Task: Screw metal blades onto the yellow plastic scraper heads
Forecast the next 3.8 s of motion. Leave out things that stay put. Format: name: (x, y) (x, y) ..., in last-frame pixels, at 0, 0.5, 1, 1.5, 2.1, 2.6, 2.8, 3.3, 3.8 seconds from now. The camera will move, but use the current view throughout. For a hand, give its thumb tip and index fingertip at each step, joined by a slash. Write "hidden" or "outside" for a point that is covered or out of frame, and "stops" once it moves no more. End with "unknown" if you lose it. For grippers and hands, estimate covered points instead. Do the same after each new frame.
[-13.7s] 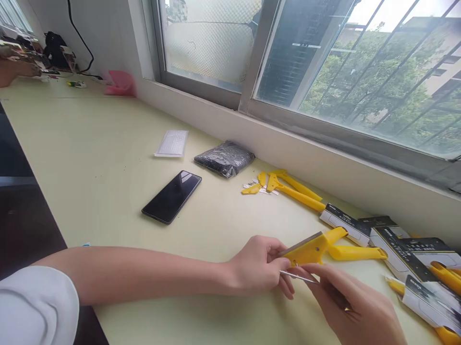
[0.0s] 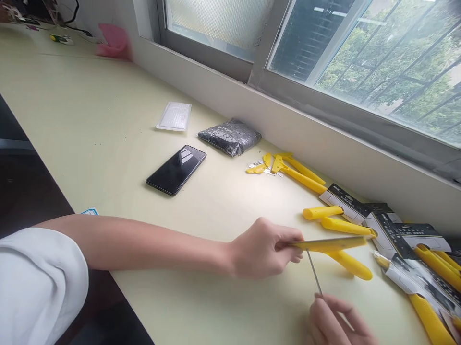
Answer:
yellow scraper with metal blade: (336, 252) (336, 249) (329, 246) (329, 233) (335, 236) (334, 233) (332, 233) (325, 227) (326, 230)
clear-handled screwdriver: hidden hidden (316, 284) (316, 280) (319, 283) (309, 280) (307, 279) (307, 275) (320, 276)
left hand: (305, 259)/(304, 260) (305, 256)/(297, 257) (305, 252)/(287, 253) (300, 239)/(290, 243) (304, 242)/(287, 246) (304, 239)/(289, 245) (304, 237)/(296, 243) (300, 237)/(289, 235) (301, 241)/(287, 236)

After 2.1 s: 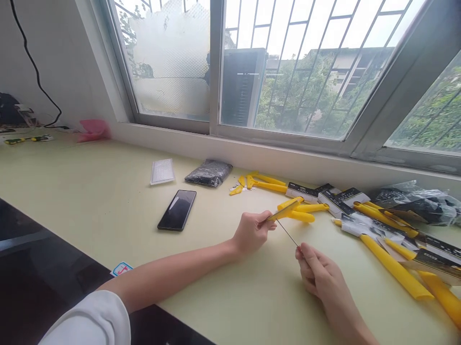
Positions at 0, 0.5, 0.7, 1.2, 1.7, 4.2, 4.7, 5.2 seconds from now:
yellow scraper with metal blade: (291, 212) (290, 211) (290, 211) (287, 210) (288, 211) (294, 216) (298, 231) (305, 247)
clear-handled screwdriver: (298, 247) (292, 248) (290, 247) (290, 246) (296, 241) hidden (306, 260) (384, 313)
left hand: (278, 224)/(271, 231) (277, 221)/(272, 230) (277, 220)/(276, 227) (277, 223)/(271, 225) (278, 224)/(270, 226) (278, 228)/(272, 231) (276, 230)/(272, 239) (281, 245)/(273, 256)
right hand: (300, 242)/(297, 260) (298, 244)/(295, 258) (291, 242)/(286, 258) (285, 248)/(294, 263) (296, 241)/(296, 258) unknown

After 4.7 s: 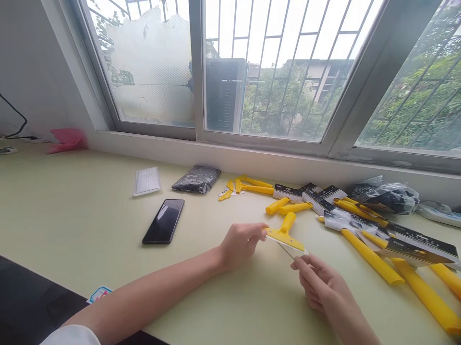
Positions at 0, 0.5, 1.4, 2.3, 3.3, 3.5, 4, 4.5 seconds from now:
yellow scraper with metal blade: (285, 233) (293, 248) (277, 220) (281, 222) (283, 232) stops
clear-handled screwdriver: (295, 260) (369, 303) (338, 296) stops
bunch of yellow scrapers in card sleeves: (358, 244) (358, 244) (369, 245) (412, 271) (297, 170) (293, 169) (318, 197) (307, 175)
left hand: (265, 234)/(262, 243) (270, 248)/(263, 260) (257, 215)/(248, 217) (259, 216)/(249, 218) (258, 225)/(252, 225) (258, 224)/(252, 226) (261, 222)/(254, 225) (259, 219)/(252, 226)
right hand: (296, 260)/(294, 270) (361, 306)/(361, 293) (369, 258)/(381, 258) (402, 274)/(422, 288) (285, 169)/(287, 170) (293, 175)/(294, 173) (314, 201)/(316, 201) (302, 177)/(303, 178)

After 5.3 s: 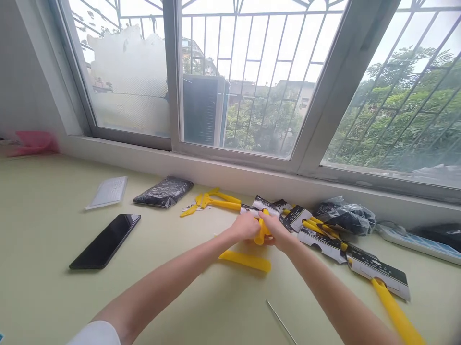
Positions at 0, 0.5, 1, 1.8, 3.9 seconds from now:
pair of yellow plastic handles: (261, 228) (264, 223) (263, 215) (256, 217) hidden
yellow scraper in card sleeve: (383, 292) (392, 308) (386, 297) (405, 298) (305, 233)
black and white cardboard sleeve: (322, 244) (322, 244) (319, 240) (341, 254) (265, 220)
left hand: (264, 224)/(260, 220) (266, 225)/(258, 220) (264, 223)/(258, 216) (348, 275)/(345, 263) (254, 220)/(261, 221)

